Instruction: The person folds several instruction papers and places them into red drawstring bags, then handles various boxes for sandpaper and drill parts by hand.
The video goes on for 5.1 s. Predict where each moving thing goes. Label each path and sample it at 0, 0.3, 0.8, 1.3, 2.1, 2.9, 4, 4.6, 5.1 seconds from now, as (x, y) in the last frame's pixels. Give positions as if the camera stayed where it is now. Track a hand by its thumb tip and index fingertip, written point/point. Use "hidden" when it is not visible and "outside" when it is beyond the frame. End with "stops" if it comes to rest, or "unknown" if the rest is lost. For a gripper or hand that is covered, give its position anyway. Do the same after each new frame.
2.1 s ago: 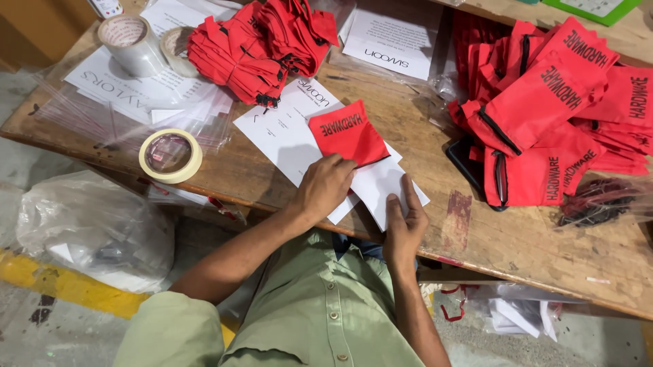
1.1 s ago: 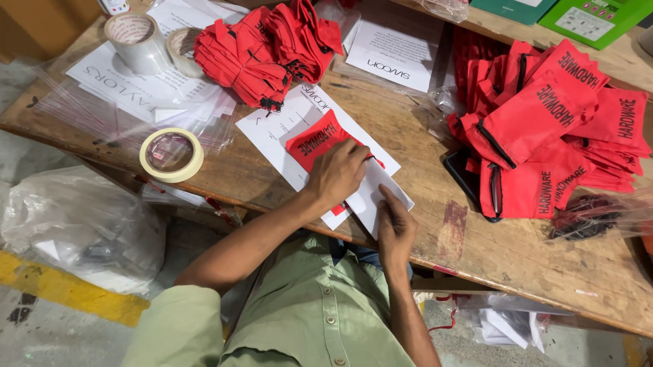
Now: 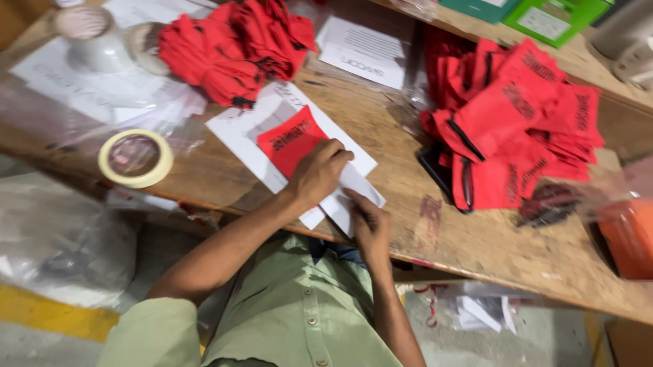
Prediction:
red HARDWARE zip pouch: (294, 148) (316, 144) (313, 145) (338, 152) (318, 149) (326, 153) (335, 159) (337, 159) (349, 163)
folded white instruction papers: (352, 200) (356, 204) (356, 195) (376, 196) (365, 198) (360, 201) (354, 201) (360, 193) (370, 192)
left hand: (339, 164)/(350, 157) (351, 175)/(365, 173) (328, 185)/(332, 180) (343, 191)/(348, 169) (359, 167)/(359, 163) (339, 189)/(347, 178) (343, 193)/(351, 183) (344, 193)/(354, 183) (349, 195)/(360, 176)
right hand: (358, 212)/(352, 191) (364, 217)/(357, 195) (366, 200)/(370, 181) (384, 201)/(389, 183) (368, 210)/(366, 192) (370, 215)/(374, 190) (340, 214)/(363, 184) (341, 198)/(368, 176) (355, 200)/(391, 177)

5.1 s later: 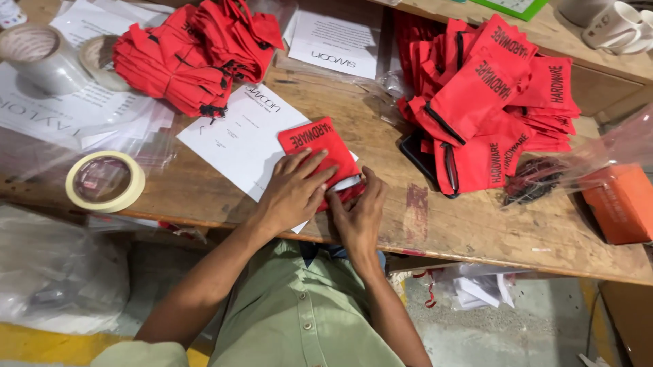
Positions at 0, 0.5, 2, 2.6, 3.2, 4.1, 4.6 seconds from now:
red HARDWARE zip pouch: (321, 155) (325, 163) (304, 169) (416, 107) (472, 111) stops
bright green Deerfos box: (510, 7) (510, 7) (510, 7) (510, 7) (510, 7) outside outside
left hand: (325, 189)/(333, 168) (327, 203)/(319, 192) (327, 198)/(327, 191) (334, 211)/(341, 186) (331, 200)/(345, 175) (335, 182)/(339, 171) (344, 159)/(346, 142)
right hand: (332, 193)/(364, 165) (359, 186)/(389, 149) (352, 184)/(360, 183) (452, 132)/(461, 112) (549, 21)/outside (522, 22)/(538, 2) (588, 32)/(591, 19)

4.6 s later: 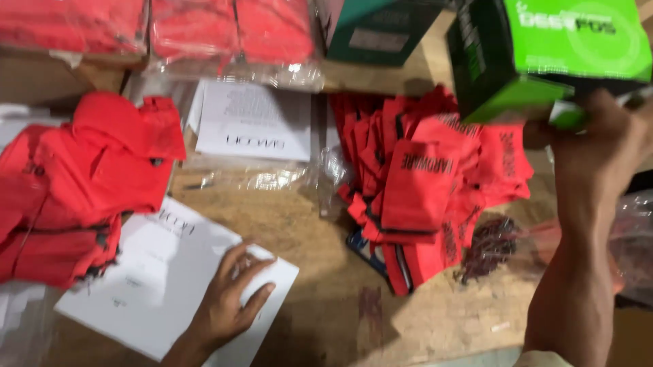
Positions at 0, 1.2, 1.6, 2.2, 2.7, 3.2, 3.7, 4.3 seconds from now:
bright green Deerfos box: (551, 56) (280, 244) (279, 250) (279, 255) (273, 256) (276, 250) (393, 162) (501, 33)
left hand: (272, 289)/(272, 264) (205, 202)/(219, 183) (222, 313)/(249, 286) (237, 310)/(248, 273) (252, 307)/(257, 285) (265, 288)/(205, 239) (320, 325)/(257, 245) (312, 279)/(311, 225)
right hand: (544, 125)/(547, 110) (329, 301)/(321, 270) (335, 300)/(363, 265) (339, 276)/(343, 263) (331, 281)/(331, 271) (326, 260)/(320, 239) (460, 185)/(440, 155) (557, 29)/(542, 27)

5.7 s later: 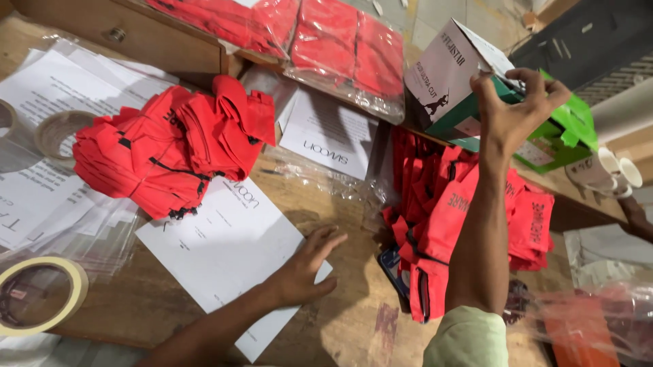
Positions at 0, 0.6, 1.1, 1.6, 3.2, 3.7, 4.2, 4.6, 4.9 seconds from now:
white and teal Fujistar box: (461, 87) (332, 263) (328, 262) (338, 271) (330, 273) (326, 268) stops
left hand: (333, 283)/(345, 237) (280, 247)/(275, 201) (294, 284)/(305, 233) (290, 273)/(304, 232) (285, 213)/(295, 220) (287, 232)/(299, 216) (281, 274)/(296, 262) (292, 313)/(281, 248) (308, 350)/(298, 274)
right hand: (483, 89)/(510, 84) (304, 329)/(357, 301) (348, 317)/(400, 280) (388, 285)/(409, 259) unknown

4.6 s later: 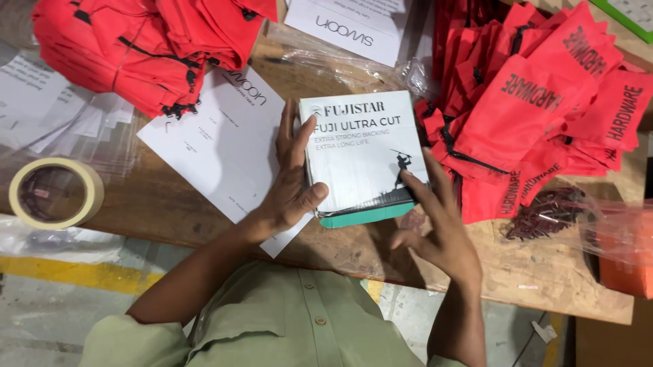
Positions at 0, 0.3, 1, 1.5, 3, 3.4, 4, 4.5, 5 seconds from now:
white and teal Fujistar box: (363, 155) (348, 157) (351, 156) (348, 156) outside outside hidden hidden hidden
Swoon coffee table instruction sheet: (225, 151) (225, 151) (225, 151) (225, 151) (225, 151) (225, 151) (225, 151) (261, 104) (243, 106)
left hand: (323, 188)/(311, 120) (338, 222)/(327, 145) (351, 218)/(355, 199) (332, 221)/(301, 143) (327, 173)/(315, 121) (343, 189)/(330, 144) (335, 221)/(342, 164) (325, 203)/(333, 152) (336, 214)/(304, 142)
right hand: (387, 235)/(404, 172) (396, 209)/(409, 169) (399, 213)/(406, 175) (427, 180)/(403, 153) outside outside (363, 161)/(388, 119) (352, 165)/(363, 139) (343, 178)/(328, 176)

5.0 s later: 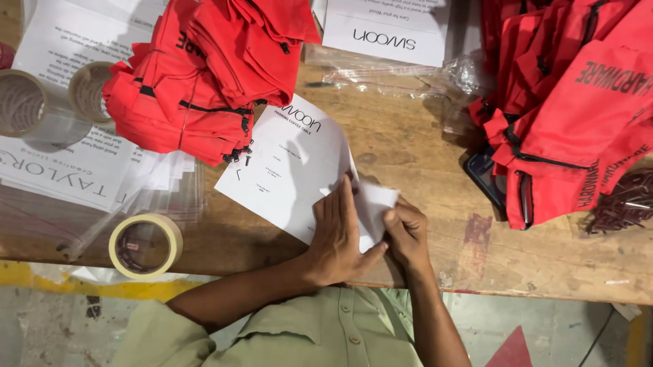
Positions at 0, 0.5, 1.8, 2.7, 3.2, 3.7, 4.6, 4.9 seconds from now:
Swoon coffee table instruction sheet: (296, 175) (320, 227) (342, 222) (309, 256) (315, 224) (422, 263) (449, 256) (433, 269)
Swoon care text sheet: (388, 26) (388, 26) (384, 23) (376, 12) (404, 163) (401, 165) (397, 213) (395, 226)
left hand: (382, 247)/(343, 183) (365, 223)/(332, 183) (367, 211)/(334, 167) (359, 213)/(330, 172) (295, 216)/(296, 185) (420, 213)/(427, 187) (348, 178)/(329, 124) (347, 191)/(350, 150)
right hand: (384, 212)/(368, 211) (412, 107)/(410, 96) (396, 44)/(397, 37) (388, 55)/(385, 57) (441, 222)/(437, 214) (438, 236)/(429, 215) (456, 224)/(453, 216) (455, 222)/(450, 224)

